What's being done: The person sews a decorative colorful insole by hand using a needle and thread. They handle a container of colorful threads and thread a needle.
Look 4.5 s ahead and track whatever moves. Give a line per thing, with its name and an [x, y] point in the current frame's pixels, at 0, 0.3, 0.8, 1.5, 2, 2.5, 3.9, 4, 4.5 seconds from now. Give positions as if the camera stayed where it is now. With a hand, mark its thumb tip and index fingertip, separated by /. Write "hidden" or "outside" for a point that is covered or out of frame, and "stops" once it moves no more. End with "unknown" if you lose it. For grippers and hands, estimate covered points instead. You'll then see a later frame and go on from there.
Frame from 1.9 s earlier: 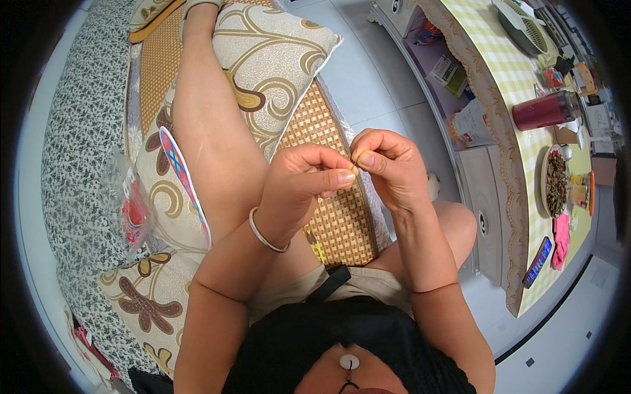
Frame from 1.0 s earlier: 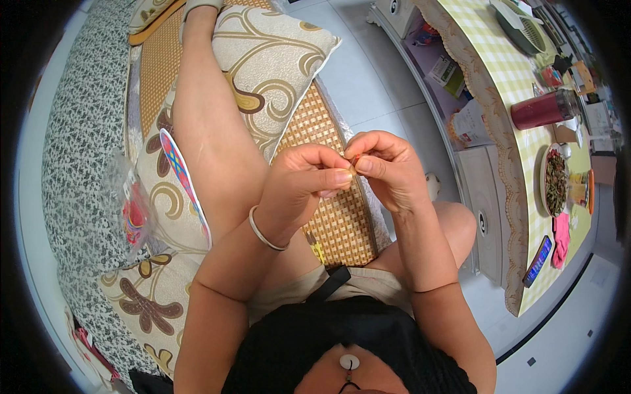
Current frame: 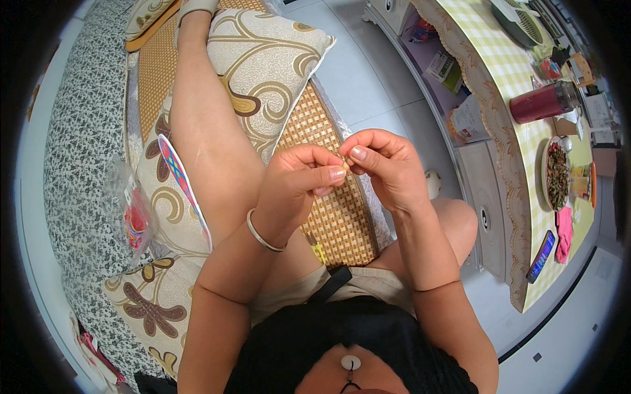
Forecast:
sewing needle: [345, 160] [345, 160] [344, 159] [348, 156] [346, 157] [344, 159] [345, 161] [363, 149] [349, 159]
right hand: [354, 149]/[346, 148] [354, 150]/[346, 150] [353, 151]/[349, 150] [357, 145]/[352, 148] [355, 150]/[350, 148] [353, 157]/[350, 150] [352, 155]/[352, 154] [366, 143]/[366, 144] [354, 152]/[354, 151]

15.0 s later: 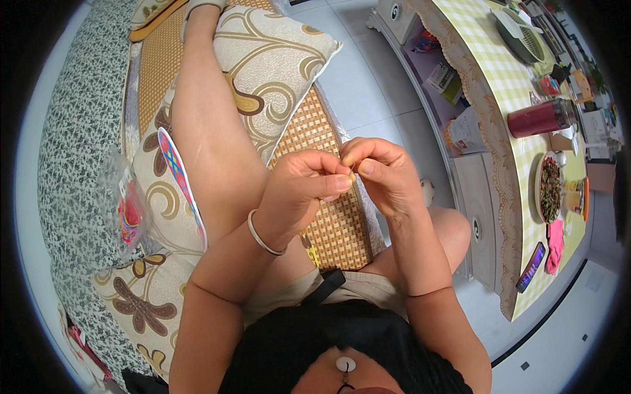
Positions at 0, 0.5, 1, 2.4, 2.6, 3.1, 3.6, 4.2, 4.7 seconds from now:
sewing needle: [353, 171] [352, 172] [347, 168] [344, 160] [349, 159] [348, 153] [344, 156] [347, 155] [341, 155]
yellow thread: [351, 177] [351, 179] [347, 173] [341, 159] [345, 160] [340, 151] [335, 146] [341, 151] [336, 155]
left hand: [344, 180]/[346, 174] [344, 181]/[347, 178] [337, 176]/[339, 172] [332, 160]/[330, 153] [336, 164]/[335, 158] [327, 158]/[324, 124] [328, 156]/[330, 134] [328, 156]/[331, 146] [328, 157]/[326, 149]
right hand: [359, 164]/[352, 159] [357, 164]/[354, 164] [360, 154]/[349, 153] [353, 161]/[352, 162] [357, 158]/[355, 158] [360, 150]/[354, 154] [354, 152]/[349, 156] [357, 148]/[351, 154] [358, 141]/[346, 155]

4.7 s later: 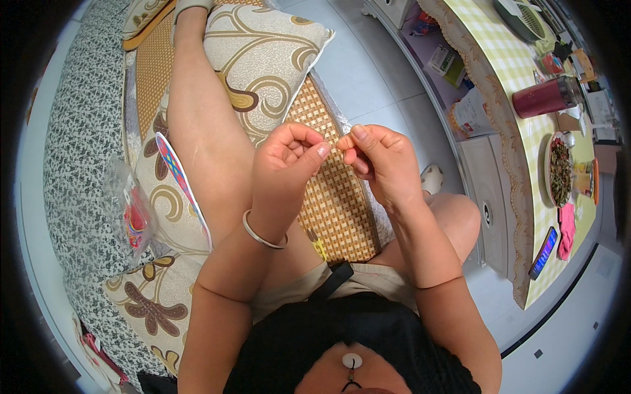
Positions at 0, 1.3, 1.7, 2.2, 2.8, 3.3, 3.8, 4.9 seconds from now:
sewing needle: [338, 145] [343, 142] [342, 149] [342, 154] [343, 154] [344, 156] [346, 155] [346, 163]
yellow thread: [332, 145] [338, 148] [342, 154] [342, 160] [344, 160] [346, 163] [346, 163] [346, 170]
left hand: [324, 148]/[321, 140] [333, 158]/[332, 147] [340, 164]/[341, 158] [342, 167]/[343, 162] [343, 167]/[342, 160] [342, 170]/[343, 163] [339, 170]/[343, 164] [341, 174]/[346, 171]
right hand: [355, 129]/[344, 145] [352, 143]/[350, 142] [349, 146]/[344, 145] [352, 148]/[350, 150] [350, 149]/[347, 146] [351, 150]/[350, 148] [351, 147]/[351, 147] [350, 159]/[349, 156]

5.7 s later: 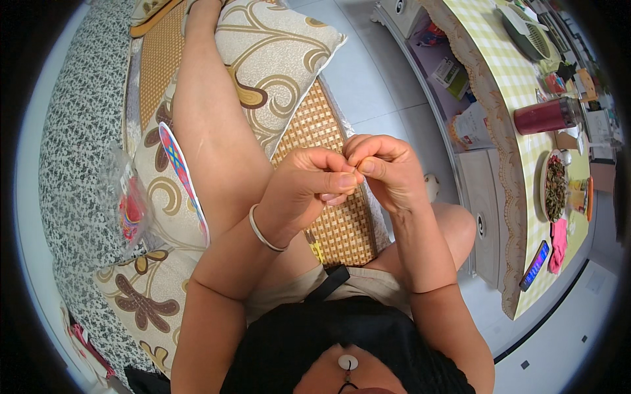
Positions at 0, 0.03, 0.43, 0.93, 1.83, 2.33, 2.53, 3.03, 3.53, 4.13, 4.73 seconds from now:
yellow thread: [357, 176] [357, 176] [358, 177] [358, 175] [349, 165] [354, 166] [354, 168] [357, 173] [354, 165] stops
left hand: [351, 177]/[356, 177] [351, 176]/[355, 176] [351, 178]/[356, 175] [349, 179]/[354, 177] [339, 166]/[344, 162] [350, 170]/[353, 166] [347, 169]/[350, 166] [349, 168]/[349, 166] [348, 173]/[347, 166] [350, 175]/[349, 166] [350, 175]/[348, 171]
right hand: [359, 164]/[355, 159] [359, 164]/[355, 158] [360, 165]/[357, 159] [362, 163]/[359, 153] [359, 159]/[352, 150] [361, 152]/[355, 147] [360, 154]/[352, 148] [365, 157]/[356, 150] [359, 156]/[356, 153] [360, 155]/[357, 152] [366, 156]/[364, 155]

